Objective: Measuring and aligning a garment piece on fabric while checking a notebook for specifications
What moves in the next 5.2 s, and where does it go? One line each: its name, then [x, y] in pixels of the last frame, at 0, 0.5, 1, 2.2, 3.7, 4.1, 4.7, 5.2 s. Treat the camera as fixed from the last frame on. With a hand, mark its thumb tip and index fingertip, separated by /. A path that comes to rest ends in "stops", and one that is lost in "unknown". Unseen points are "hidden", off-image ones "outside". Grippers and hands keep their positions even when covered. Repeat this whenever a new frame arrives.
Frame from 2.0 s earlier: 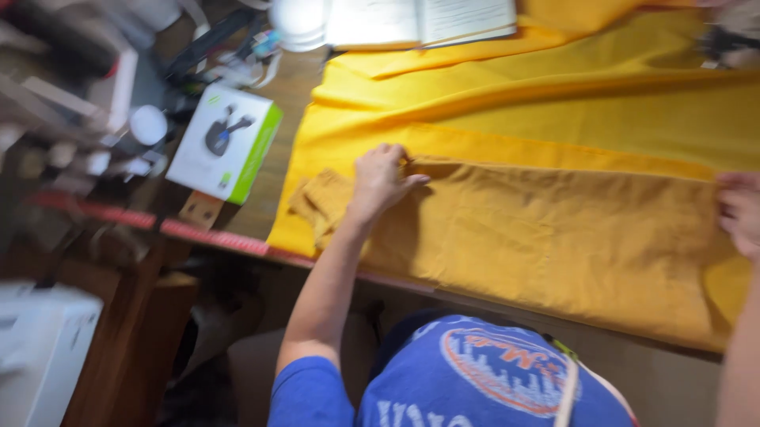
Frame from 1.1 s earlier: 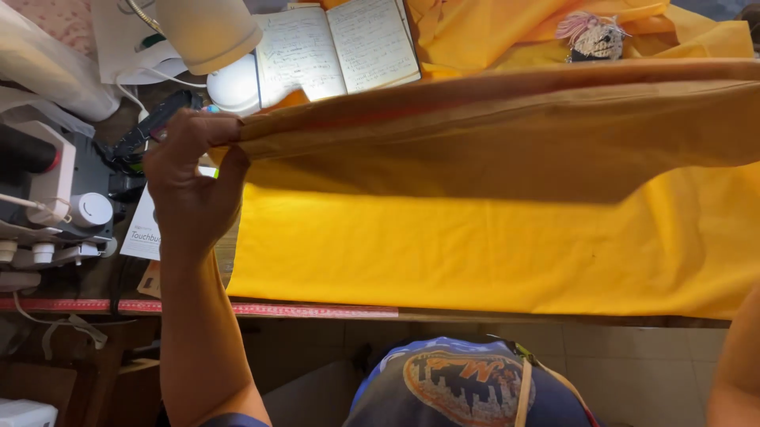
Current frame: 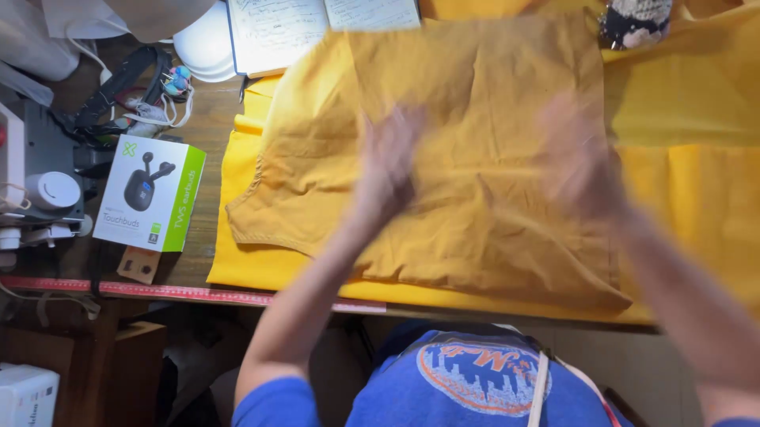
mustard sleeveless top: [445, 166] [440, 172] [429, 179] [443, 174] [439, 189] [441, 190] [436, 182] [436, 179]
left hand: [414, 163]/[406, 122] [427, 297]/[423, 272] [283, 169]/[264, 196] [266, 116]/[238, 88] [428, 204]/[431, 159] [368, 143]/[363, 135] [370, 113]/[353, 85] [381, 300]/[382, 259]
right hand: [545, 147]/[552, 128] [476, 251]/[473, 201] [430, 253]/[432, 203] [498, 228]/[508, 170] [466, 226]/[481, 181] [386, 197]/[388, 158] [493, 84]/[525, 46] [568, 306]/[580, 240]

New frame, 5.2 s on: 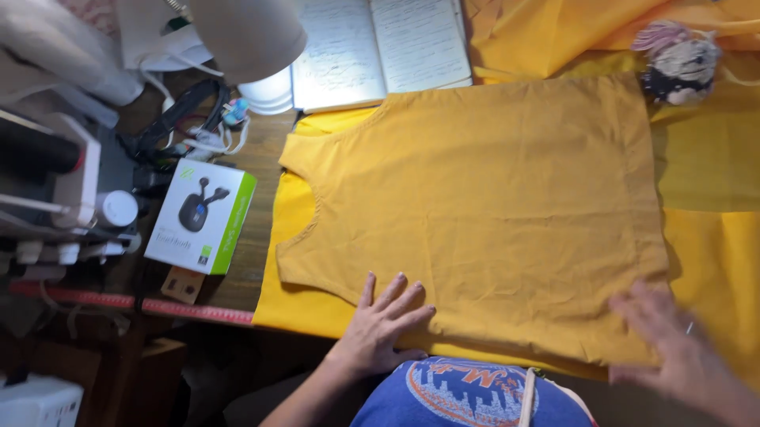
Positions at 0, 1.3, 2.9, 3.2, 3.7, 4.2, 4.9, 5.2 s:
mustard sleeveless top: [481, 219] [489, 174] [489, 155] [487, 162] [513, 149] [496, 159] [542, 294] [486, 291]
left hand: [424, 340]/[427, 299] [382, 148]/[364, 152] [309, 148]/[300, 142] [306, 148]/[299, 144] [304, 144]/[301, 142] [302, 138]/[302, 134] [393, 287]/[392, 229] [301, 245]/[290, 228]
right hand: [617, 359]/[629, 290] [640, 91]/[650, 80] unknown

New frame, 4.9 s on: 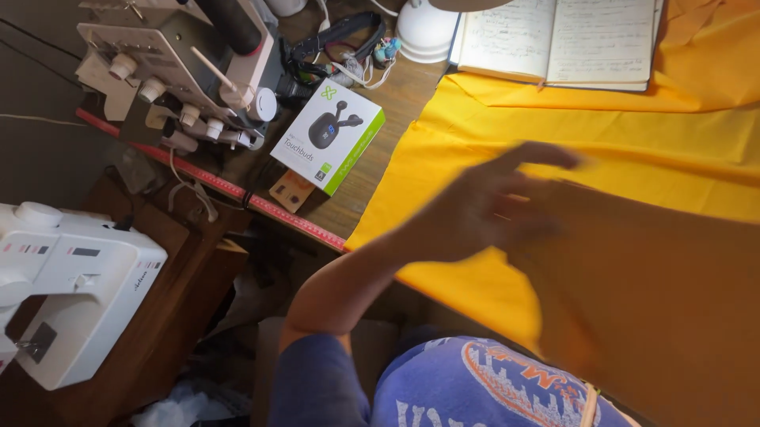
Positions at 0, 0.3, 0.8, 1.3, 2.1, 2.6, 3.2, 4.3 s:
mustard sleeveless top: [665, 297] [573, 288] [569, 283] [569, 290] [598, 299] [595, 295] [602, 288] [657, 292]
left hand: [547, 226]/[566, 172] [403, 186]/[396, 168] [397, 195]/[377, 176] [413, 250]/[401, 215] [545, 297]/[549, 229] [599, 367]/[649, 317] [715, 376]/[742, 357] outside
right hand: [683, 178]/[649, 185] [536, 205]/[541, 200] [541, 196]/[550, 195] [527, 198]/[545, 194] outside outside outside [740, 411]/[710, 422]

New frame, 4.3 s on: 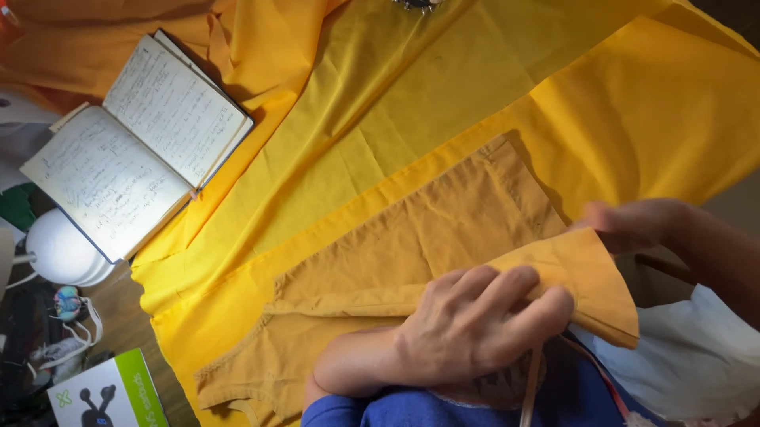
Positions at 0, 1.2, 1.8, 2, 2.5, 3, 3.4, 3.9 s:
mustard sleeveless top: [398, 273] [429, 286] [432, 267] [429, 262] [430, 263] [428, 252] [417, 255] [420, 264]
left hand: [537, 305]/[551, 310] [530, 244]/[595, 223] [521, 162]/[536, 129] [526, 159]/[522, 126] [507, 156]/[490, 128] [497, 148]/[495, 127] [468, 176]/[446, 145] [316, 278]/[288, 282]
right hand: [541, 242]/[541, 265] [552, 308]/[551, 293] [559, 263]/[571, 263] [559, 262]/[581, 258] [574, 262]/[596, 259] [581, 252]/[603, 251] [573, 238]/[600, 228] [512, 123]/[527, 119]

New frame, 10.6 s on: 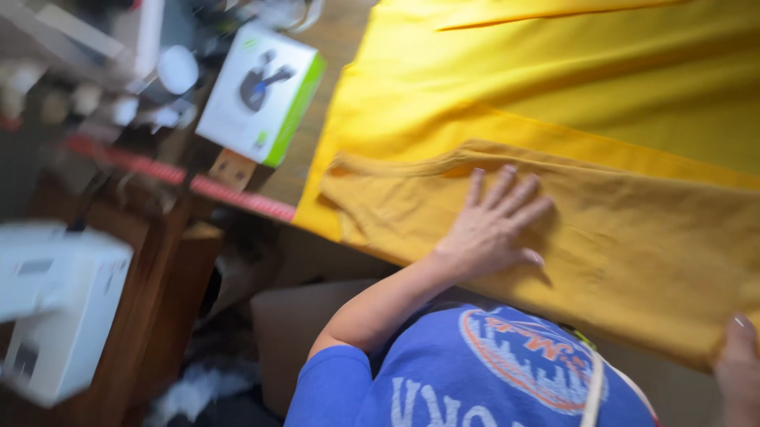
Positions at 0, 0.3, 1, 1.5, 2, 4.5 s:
mustard sleeveless top: [570, 243] [549, 243] [542, 238] [558, 237] [572, 218] [539, 211]
left hand: [534, 262]/[543, 198] [553, 258]/[561, 189] [593, 343]/[635, 324] [597, 317]/[629, 292] [580, 197]/[590, 129] [479, 219]/[450, 161]

